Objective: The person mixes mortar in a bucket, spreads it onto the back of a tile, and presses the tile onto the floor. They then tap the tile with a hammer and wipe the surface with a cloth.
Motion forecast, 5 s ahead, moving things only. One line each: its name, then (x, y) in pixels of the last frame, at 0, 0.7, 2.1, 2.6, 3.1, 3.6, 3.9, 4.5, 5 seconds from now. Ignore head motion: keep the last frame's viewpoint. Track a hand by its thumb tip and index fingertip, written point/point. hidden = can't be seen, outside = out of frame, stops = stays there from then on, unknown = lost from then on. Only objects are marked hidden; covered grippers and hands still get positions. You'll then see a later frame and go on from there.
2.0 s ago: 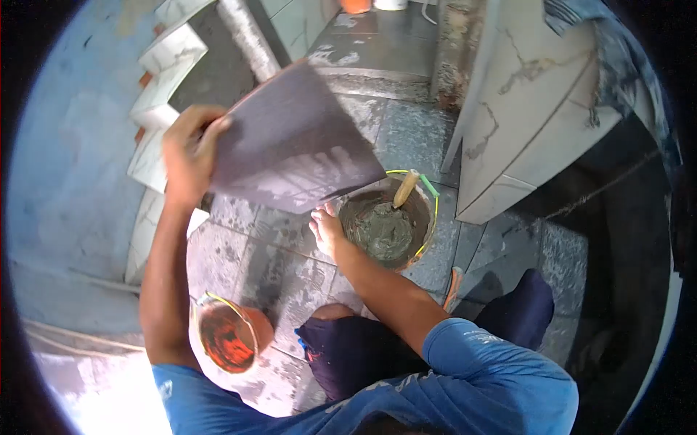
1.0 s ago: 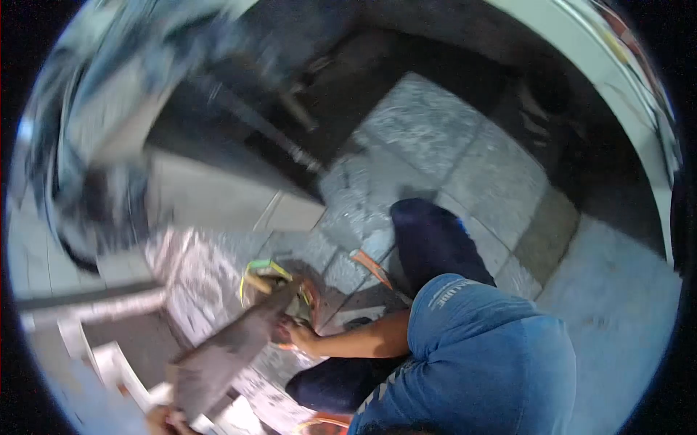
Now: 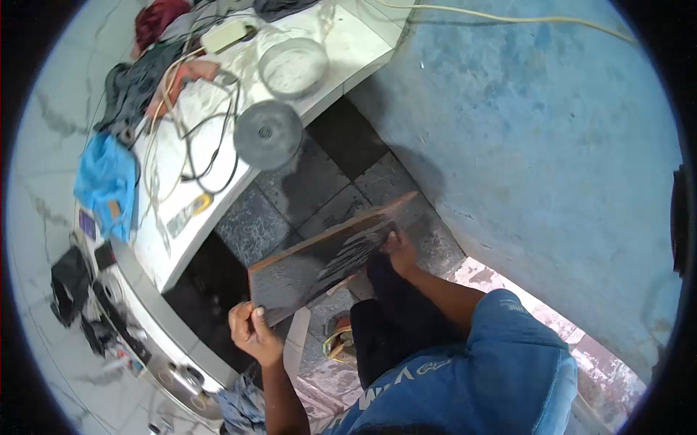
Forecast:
dark gray floor tile: (321, 261) (349, 171) (340, 140) (346, 140) (348, 143) (348, 140) stops
left hand: (258, 309)/(254, 306) (310, 158)/(308, 160) (299, 105)/(298, 104) (307, 107)/(303, 103) (317, 110)/(316, 112) (317, 102)/(316, 103) (321, 104)/(321, 106) (317, 104)/(317, 105) (323, 105)/(321, 107)
right hand: (390, 236)/(389, 234) (388, 188)/(388, 192) (357, 172)/(364, 168) (361, 174)/(367, 168) (366, 178)/(372, 174) (360, 173)/(367, 170) stops

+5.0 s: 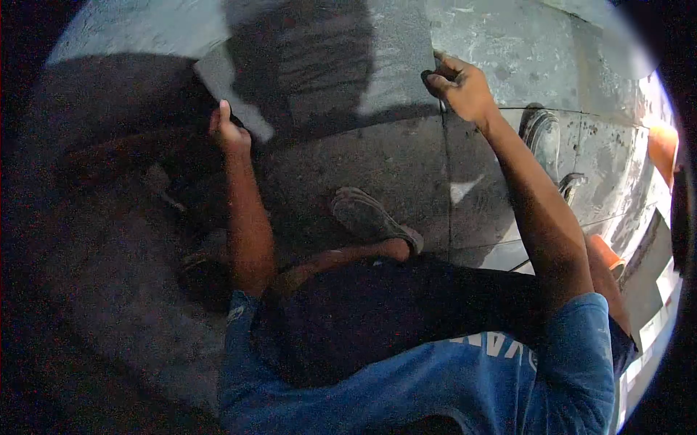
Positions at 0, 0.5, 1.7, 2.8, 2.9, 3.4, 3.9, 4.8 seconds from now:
dark gray floor tile: (316, 63) (323, 61) (322, 54) (329, 59) (333, 59) (339, 59) (339, 58) (337, 48)
left hand: (223, 100)/(227, 103) (230, 97)/(234, 98) (234, 91)/(238, 101) (243, 88)/(239, 98) (247, 87)/(243, 97) (247, 87)/(243, 97) (246, 86)/(241, 97) (332, 110)/(288, 62)
right hand: (431, 77)/(435, 57) (425, 75)/(431, 59) (418, 74)/(431, 59) (417, 76)/(428, 68) (417, 77)/(428, 68) (386, 149)/(386, 119) (395, 140)/(392, 113) (339, 68)/(338, 31)

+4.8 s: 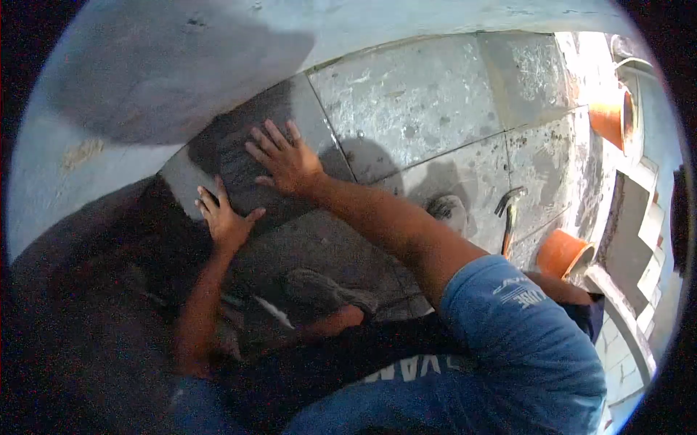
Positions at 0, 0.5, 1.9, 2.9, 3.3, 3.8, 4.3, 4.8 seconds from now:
dark gray floor tile: (253, 154) (249, 184) stops
claw hammer with orange handle: (510, 223) (510, 223) (178, 238) (208, 203) (167, 144) (179, 158) (211, 129) (186, 216)
left hand: (262, 210)/(216, 176) (266, 206)/(219, 185) (306, 206)/(249, 229) (307, 206)/(250, 227) (309, 204)/(250, 218) stops
right hand: (256, 178)/(247, 142) (503, 186)/(517, 166) (174, 269)/(167, 253) (211, 228)/(196, 218) (110, 180)/(75, 156) (179, 165)/(147, 140) (189, 131)/(165, 112) (103, 190)/(132, 179)

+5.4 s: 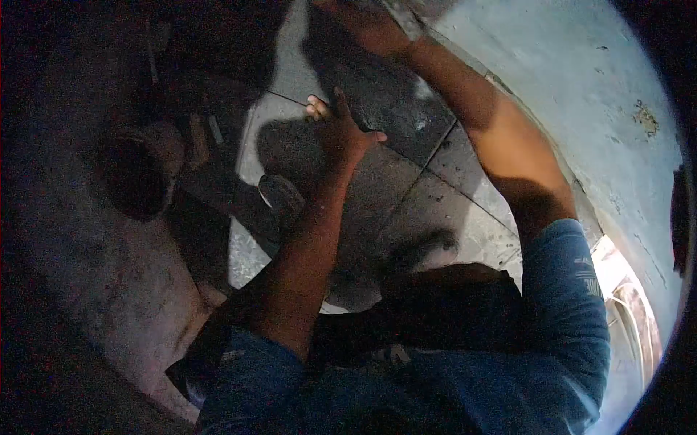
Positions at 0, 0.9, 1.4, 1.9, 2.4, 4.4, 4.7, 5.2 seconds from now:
claw hammer with orange handle: (387, 15) (265, 9) outside (421, 33) (448, 51) hidden outside outside
left hand: (383, 136)/(335, 87) (382, 137)/(333, 90) (382, 138)/(335, 89) (379, 137)/(333, 88) (379, 136)/(335, 89) (329, 108)/(278, 76) (326, 104)/(273, 80) (324, 106)/(271, 85)
right hand: (312, 17)/outside (248, 32)/(236, 9) (248, 11)/outside outside outside outside outside outside

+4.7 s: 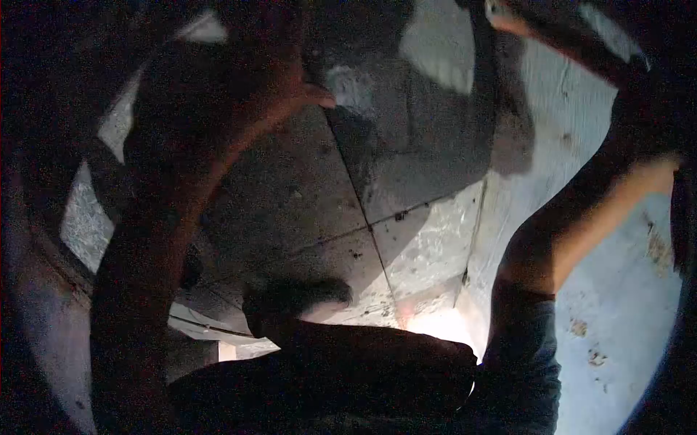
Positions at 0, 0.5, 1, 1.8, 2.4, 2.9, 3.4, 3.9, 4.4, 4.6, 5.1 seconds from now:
claw hammer with orange handle: (583, 49) (571, 36) (565, 12) (566, 49) (593, 119) (582, 146) (574, 189) (556, 190) (550, 228) (555, 236) (540, 253)
left hand: (329, 92)/(305, 1) (324, 93)/(294, 5) (324, 89)/(299, 1) (318, 94)/(305, 6) (308, 96)/(303, 9) (310, 93)/(304, 6) (312, 89)/(310, 8) (340, 135)/(352, 44) (356, 162)/(370, 73) (357, 164)/(372, 74) (360, 168)/(378, 76)

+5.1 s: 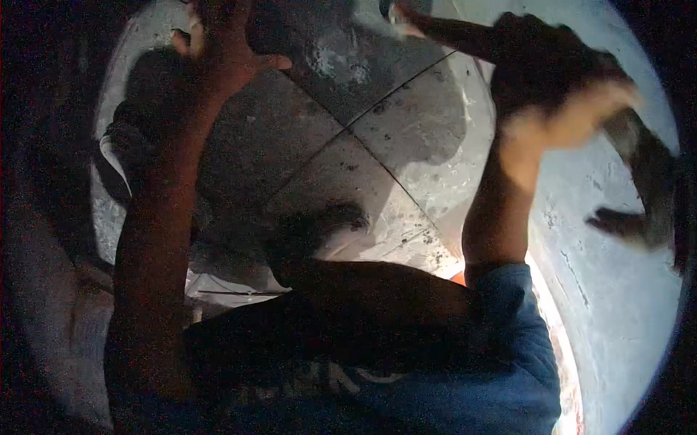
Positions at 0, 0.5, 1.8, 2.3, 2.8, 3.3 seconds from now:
claw hammer with orange handle: (550, 71) (566, 97) (514, 120) (370, 176) outside hidden
left hand: (285, 62)/outside (303, 74)/outside (341, 119)/(323, 40) (314, 108)/(282, 43) (245, 62)/(190, 10) (259, 51)/outside
right hand: (512, 32)/(557, 19) (516, 63)/(527, 23) (470, 109)/(506, 74) (352, 156)/(359, 99) outside unknown

